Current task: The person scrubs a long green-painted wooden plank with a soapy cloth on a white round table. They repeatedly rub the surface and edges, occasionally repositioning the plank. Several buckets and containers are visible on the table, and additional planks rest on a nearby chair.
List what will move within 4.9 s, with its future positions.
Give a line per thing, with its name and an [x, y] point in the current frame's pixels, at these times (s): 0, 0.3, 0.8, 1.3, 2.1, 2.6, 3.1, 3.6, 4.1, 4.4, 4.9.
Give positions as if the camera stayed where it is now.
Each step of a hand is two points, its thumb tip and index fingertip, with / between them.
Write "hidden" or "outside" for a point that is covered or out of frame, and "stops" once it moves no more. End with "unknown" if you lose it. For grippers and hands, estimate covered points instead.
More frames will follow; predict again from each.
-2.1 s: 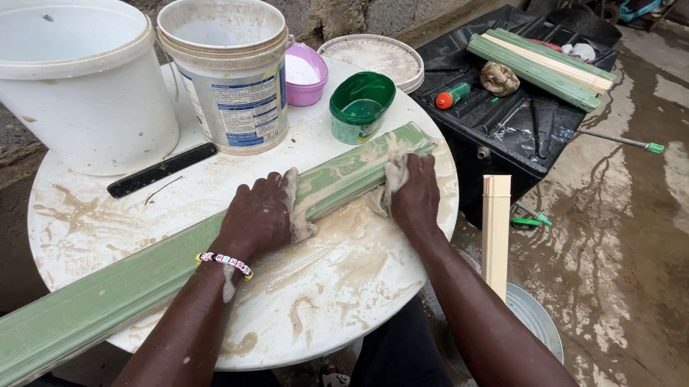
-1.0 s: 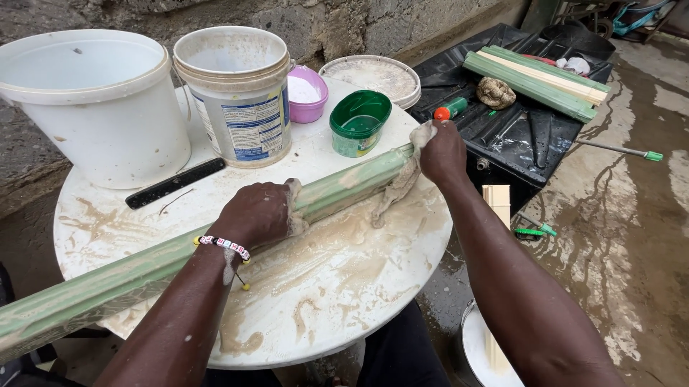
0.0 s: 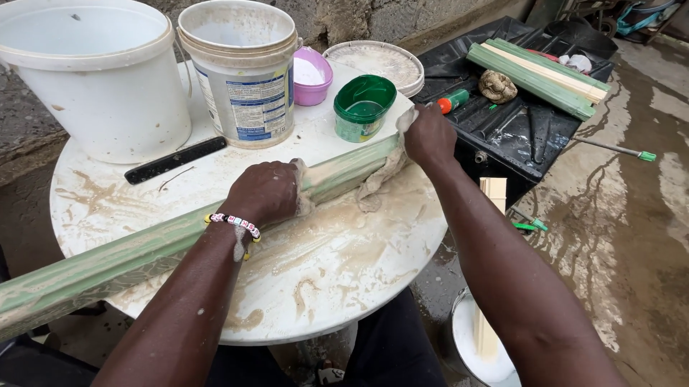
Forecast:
long green plank: [194, 231] [196, 241] [215, 228] [195, 236] [201, 233] [282, 216] [319, 196] [311, 205] [317, 204] [302, 210] [308, 199]
soapy cloth: [396, 151] [406, 159] [382, 180] [400, 154] [357, 162] [403, 167] [258, 205] [407, 158] [250, 230] [405, 157] [222, 216]
left hand: [300, 199]/[295, 188] [302, 198]/[296, 190] [310, 204]/[299, 188] [311, 208]/[298, 184] [308, 200]/[301, 185] [149, 304]/[102, 283] [148, 301]/[113, 281] [158, 298]/[123, 277] [161, 290]/[131, 266] [143, 302]/[124, 242] [154, 299]/[125, 263]
right hand: [411, 131]/[412, 120] [409, 130]/[417, 129] [385, 159]/[396, 160] [408, 126]/[416, 127] [365, 154]/[367, 142] [398, 136]/[414, 130] [263, 193]/[270, 184] [405, 148]/[414, 137] [257, 214]/[253, 192] [409, 142]/[413, 137] [231, 210]/[235, 191]

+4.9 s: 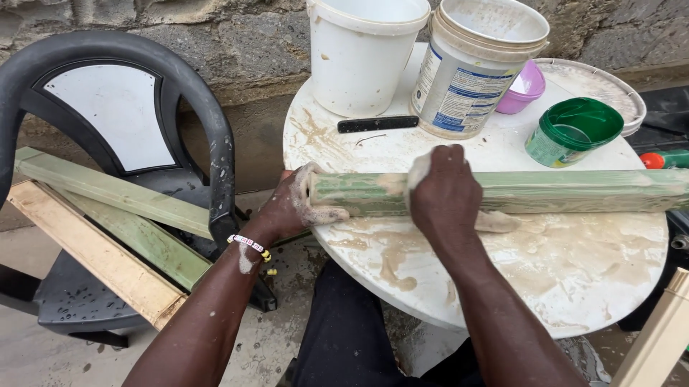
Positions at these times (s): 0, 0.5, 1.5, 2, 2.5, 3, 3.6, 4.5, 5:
long green plank: [506, 192] [487, 195] [503, 199] [508, 192] [535, 197] [495, 202] [472, 197] [504, 192] [482, 195]
soapy cloth: [420, 177] [521, 188] [317, 210] [368, 200] [325, 188] [504, 179] [608, 186] [398, 197] [597, 191]
left hand: [343, 222]/[328, 185] [344, 217]/[322, 191] [342, 220]/[338, 198] [349, 221]/[340, 191] [348, 228]/[341, 196] [345, 231]/[327, 196] [331, 229]/[321, 198] [350, 216]/[335, 167] [342, 215]/[332, 168]
right hand: [431, 175]/[440, 160] [513, 174]/[531, 167] [322, 202]/[330, 200] [369, 192]/[379, 182] [343, 174]/[343, 163] [518, 171]/[522, 162] [623, 164]/[632, 158] [418, 194]/[420, 184] [628, 173]/[634, 164]

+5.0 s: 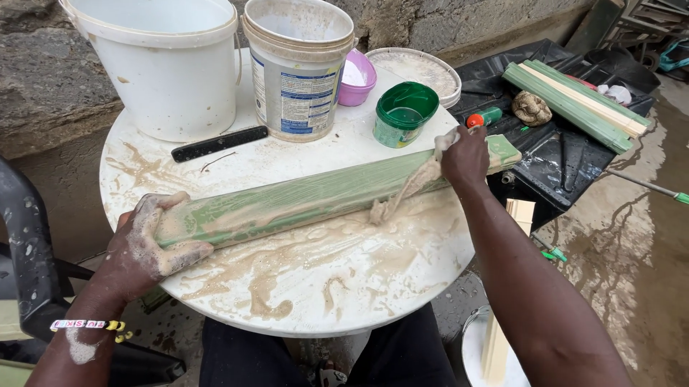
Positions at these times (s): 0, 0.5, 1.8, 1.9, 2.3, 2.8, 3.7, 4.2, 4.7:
long green plank: [344, 190] [337, 186] [333, 186] [333, 183] [338, 182] [340, 183] [353, 176] [364, 175] [339, 167]
soapy cloth: [435, 161] [407, 178] [487, 165] [493, 154] [506, 153] [373, 173] [217, 199] [312, 174] [167, 199]
left hand: [207, 254]/[181, 204] [207, 248]/[183, 198] [203, 246]/[184, 195] [204, 245]/[187, 195] [209, 245]/[192, 193] [202, 247]/[187, 192] [213, 243]/[184, 173] [207, 249]/[176, 192] [209, 244]/[180, 189]
right hand: [450, 142]/[453, 133] [425, 159]/[424, 145] [509, 158]/[519, 142] [510, 156]/[516, 145] [517, 148]/[536, 141] [380, 158]/[387, 164] [232, 196]/[226, 173] [317, 175]/[319, 159] [188, 198]/[172, 188]

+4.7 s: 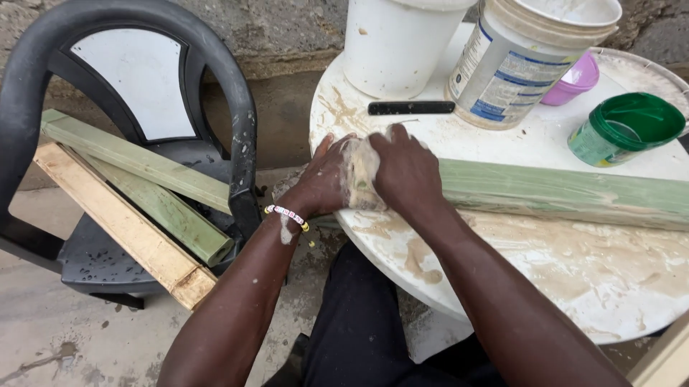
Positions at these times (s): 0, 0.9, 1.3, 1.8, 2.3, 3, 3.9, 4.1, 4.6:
long green plank: [544, 191] [556, 205] [555, 211] [574, 205] [558, 209] [568, 201] [555, 200] stops
soapy cloth: [366, 167] [373, 193] [371, 198] [503, 195] [568, 209] [406, 190] [376, 199] [379, 179] [376, 178]
left hand: [379, 218]/[371, 161] [375, 217]/[377, 166] [377, 212]/[376, 164] [388, 217]/[381, 161] [384, 220]/[375, 168] [375, 222]/[373, 166] [381, 211]/[383, 172] [384, 210]/[385, 171] [381, 209]/[384, 155]
right hand: [385, 172]/[372, 158] [392, 194]/[371, 182] [389, 193]/[378, 179] [521, 190]/[521, 170] [588, 201]/[601, 174] [418, 201]/[402, 182] [377, 190]/[384, 182] [382, 162]/[389, 161] [385, 148]/[385, 154]

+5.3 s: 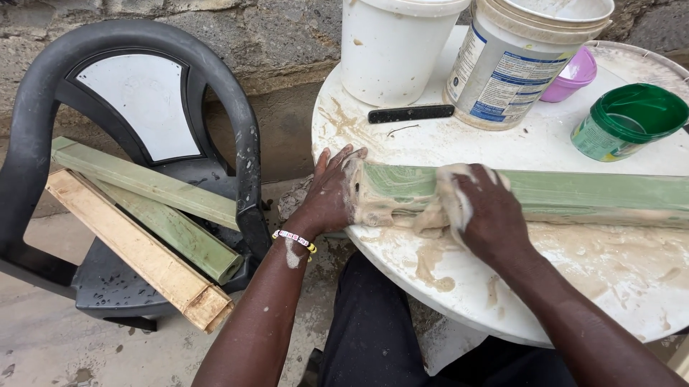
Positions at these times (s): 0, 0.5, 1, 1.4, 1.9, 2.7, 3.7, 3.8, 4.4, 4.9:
long green plank: [549, 196] [572, 199] [548, 200] [538, 203] [515, 206] [489, 202] [565, 218] [571, 224] [565, 209] [561, 213]
soapy cloth: [450, 199] [366, 194] [625, 183] [354, 201] outside outside [647, 224] [547, 226] [619, 251] [383, 213]
left hand: [379, 219]/[369, 162] [375, 222]/[365, 162] [378, 228]/[360, 159] [357, 220]/[359, 170] [364, 237]/[350, 168] [338, 225]/[340, 166] [388, 230]/[384, 170] [387, 229]/[382, 173] [379, 234]/[384, 175] [384, 235]/[384, 174]
right hand: [454, 203]/[452, 187] [383, 194]/[383, 167] [636, 179]/[673, 182] [366, 206]/[364, 177] outside outside/[685, 175] [606, 219]/[636, 209] [542, 220]/[562, 209] [605, 256]/[611, 236] [391, 222]/[388, 196]

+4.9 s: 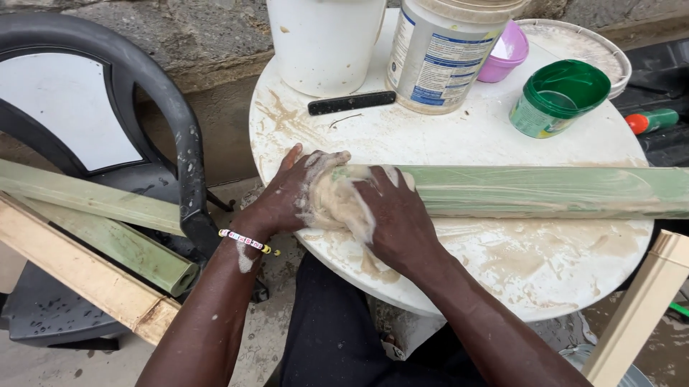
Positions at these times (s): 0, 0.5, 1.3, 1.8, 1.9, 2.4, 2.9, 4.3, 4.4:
long green plank: [517, 191] [502, 190] [510, 191] [514, 186] [513, 185] [521, 191] [522, 185] [546, 182] [542, 183]
soapy cloth: [347, 204] [338, 203] [347, 197] [347, 173] [349, 176] [348, 168] [355, 160] [526, 172] [420, 187]
left hand: [350, 226]/[346, 164] [349, 213]/[348, 140] [355, 211]/[337, 126] [352, 209]/[337, 133] [352, 211]/[339, 130] [356, 206]/[344, 129] [352, 210]/[348, 146] [358, 213]/[358, 161] [357, 212]/[353, 164]
right hand: [355, 213]/[351, 187] [343, 203]/[337, 188] [355, 192]/[345, 187] [359, 164]/[346, 160] [362, 170]/[349, 169] [362, 160]/[351, 148] [366, 167]/[355, 150] [515, 177]/[526, 159] [425, 199]/[431, 158]

